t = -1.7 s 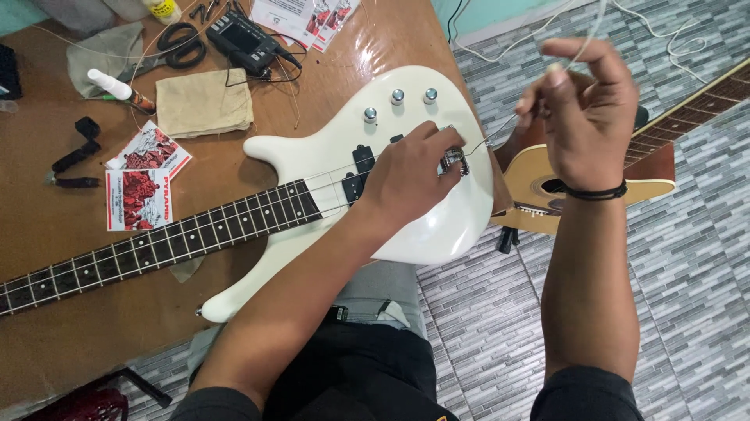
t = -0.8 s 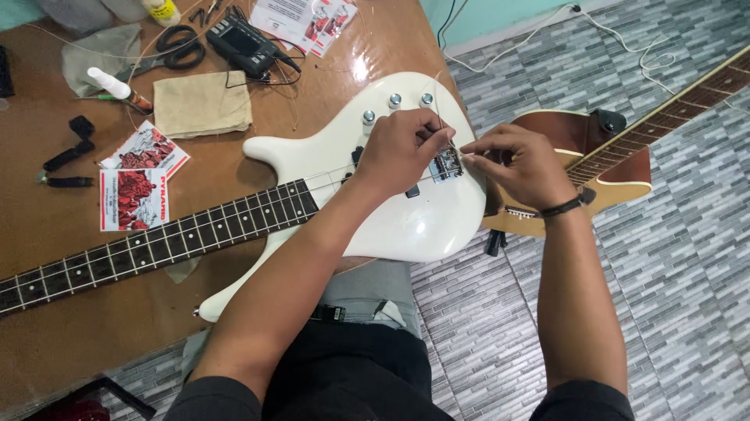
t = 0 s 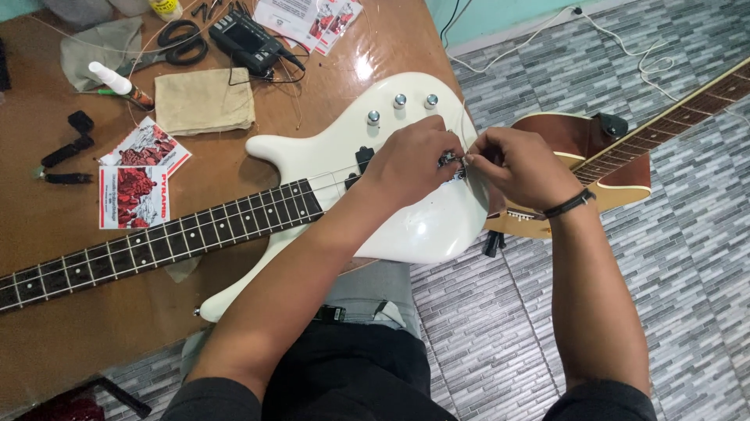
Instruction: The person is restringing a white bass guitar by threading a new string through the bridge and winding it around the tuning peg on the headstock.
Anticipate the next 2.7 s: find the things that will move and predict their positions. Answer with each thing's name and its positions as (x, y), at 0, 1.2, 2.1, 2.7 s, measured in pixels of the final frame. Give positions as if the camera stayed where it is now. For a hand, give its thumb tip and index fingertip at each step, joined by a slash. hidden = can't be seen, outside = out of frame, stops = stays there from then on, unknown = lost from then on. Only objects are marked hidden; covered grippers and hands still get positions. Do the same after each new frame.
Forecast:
thin metal bass string: (464, 152) (471, 129) (463, 140) (467, 144)
right hand: (471, 158)/(476, 159) (466, 152)/(470, 158) (462, 152)/(471, 151) (472, 147)/(492, 136)

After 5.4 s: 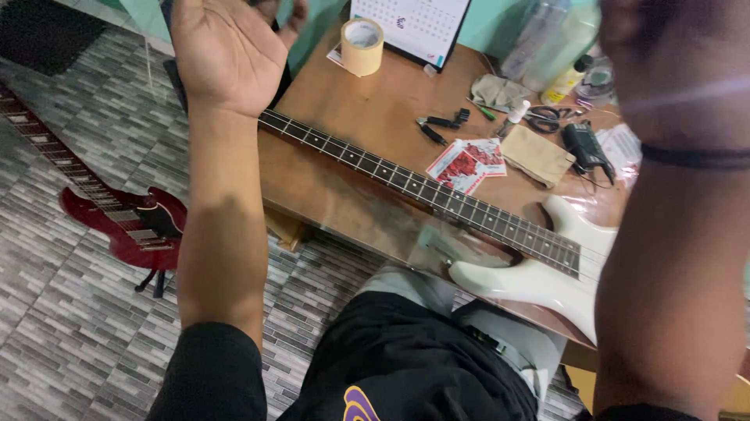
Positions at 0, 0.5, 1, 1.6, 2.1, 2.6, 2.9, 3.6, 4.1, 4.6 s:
white bass guitar: (539, 243) (539, 243) (539, 243) (539, 243) (539, 243) (539, 243) (539, 243) (539, 243) (394, 194) (400, 188)
thin metal bass string: hidden (276, 64) (384, 59) (375, 92) (344, 113) (338, 84) (340, 88) (334, 77) stops
left hand: outside outside/(308, 8) (315, 23)/(290, 22) (316, 49)/(305, 48) (271, 51)/(298, 38) (297, 83)/(293, 64) (290, 73)/(286, 74) (279, 67)/(279, 68) (254, 124)/(251, 135) (248, 115)/(260, 132)

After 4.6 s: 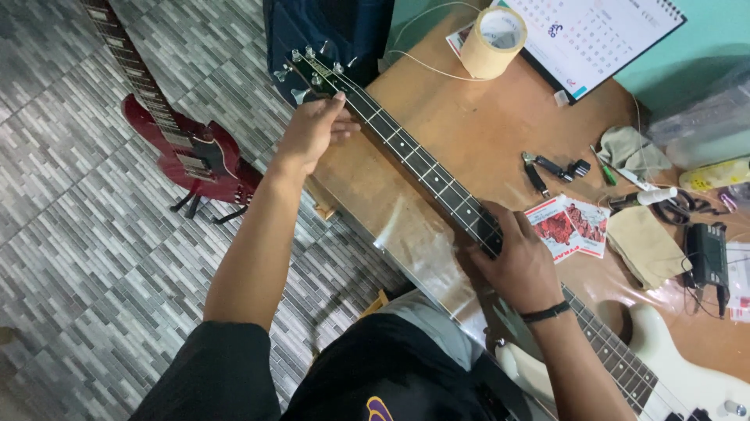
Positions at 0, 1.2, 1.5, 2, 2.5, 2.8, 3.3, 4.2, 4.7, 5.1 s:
white bass guitar: (469, 215) (433, 192) (436, 199) (438, 200) (436, 197) (433, 197) (434, 199) (448, 214) stops
chrome tuning peg: (352, 62) (340, 69) stops
left hand: (341, 92)/(345, 110) (355, 103)/(334, 92) (355, 108)/(334, 98) (356, 111)/(334, 107) (354, 107)/(332, 99) (355, 107)/(332, 103) (354, 107)/(334, 102) (359, 114)/(335, 103) (362, 116)/(339, 108) (360, 113)/(341, 106)
right hand: (470, 254)/(484, 203) (333, 55)/(336, 68) (327, 55)/(319, 60) (336, 52)/(339, 54) (334, 63)/(326, 62) (325, 48)/(348, 67) (321, 49)/(344, 68) (337, 48)/(339, 68) (332, 45)/(350, 74) (334, 52)/(346, 73)

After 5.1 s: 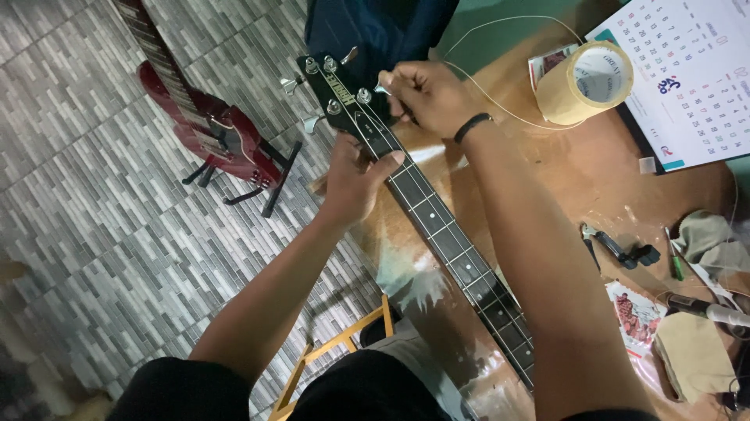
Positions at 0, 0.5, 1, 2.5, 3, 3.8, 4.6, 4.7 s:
right hand: (380, 78)/(391, 103) (385, 69)/(398, 105) (395, 55)/(388, 96) (402, 47)/(391, 89) (408, 44)/(384, 77) (407, 48)/(387, 84) (403, 45)/(388, 89) (407, 48)/(385, 92)

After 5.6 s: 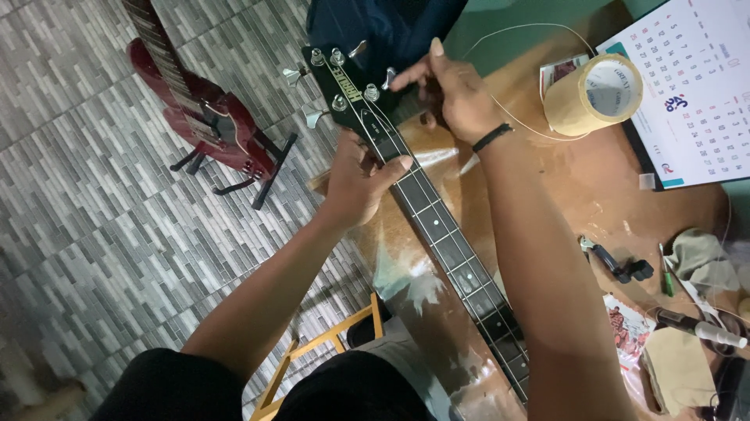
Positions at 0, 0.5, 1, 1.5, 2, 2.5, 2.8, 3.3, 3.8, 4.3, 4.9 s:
white bass guitar: (476, 287) (476, 286) (476, 286) (475, 287) (472, 286) (479, 287) (482, 289) (488, 289) (500, 289) (506, 283) (504, 284)
thin metal bass string: (462, 236) (462, 236) (462, 236) (462, 236) (462, 236) (462, 236) (462, 236) (462, 236) (458, 234) (442, 225) (418, 210)
chrome tuning peg: (389, 78) (394, 82) (395, 81) (390, 84) (394, 86) (397, 85) (392, 85) (396, 86) (403, 83) (409, 80) (409, 80)
left hand: (409, 163)/(386, 132) (411, 162)/(386, 135) (411, 162)/(384, 135) (409, 163)/(384, 142) (410, 162)/(383, 132) (412, 164)/(385, 134) (408, 166)/(386, 125) (412, 169)/(386, 134) (412, 169)/(385, 145) (411, 167)/(388, 141) (415, 168)/(383, 151)
right hand: (433, 45)/(396, 87) (435, 44)/(410, 102) (420, 48)/(387, 63) (428, 50)/(391, 78) (407, 65)/(384, 77) (391, 101)/(383, 68) (389, 95)/(382, 69) (388, 65)/(403, 103) (367, 89)/(371, 80) (367, 48)/(382, 68) (369, 20)/(362, 38)

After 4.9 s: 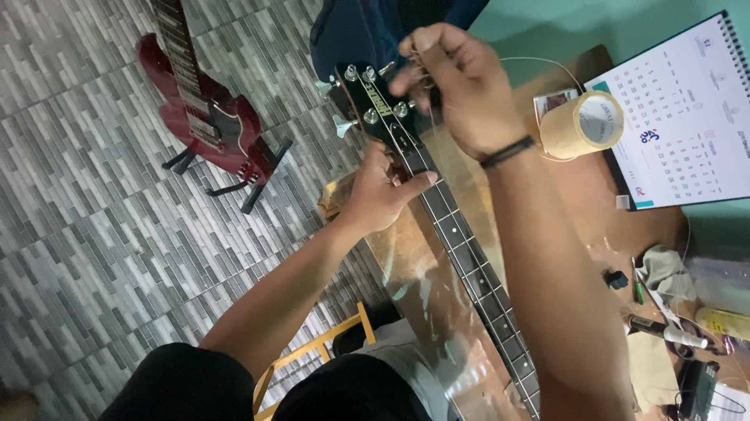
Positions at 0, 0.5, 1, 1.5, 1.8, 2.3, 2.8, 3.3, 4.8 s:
white bass guitar: (487, 292) (489, 301) (510, 345) (530, 394) stops
thin metal bass string: (451, 210) (484, 262) (532, 334) (597, 390) outside (652, 395) outside outside outside
left hand: (434, 176)/(400, 159) (434, 170)/(412, 155) (461, 149)/(417, 153) (624, 384)/(602, 363) (691, 337)/(686, 336) (617, 147)/(604, 147) outside/(730, 420) outside outside
right hand: (419, 41)/(407, 56) (503, 93)/(514, 118) (613, 234)/(580, 180) outside/(746, 207) (712, 404)/(726, 304) outside outside outside outside

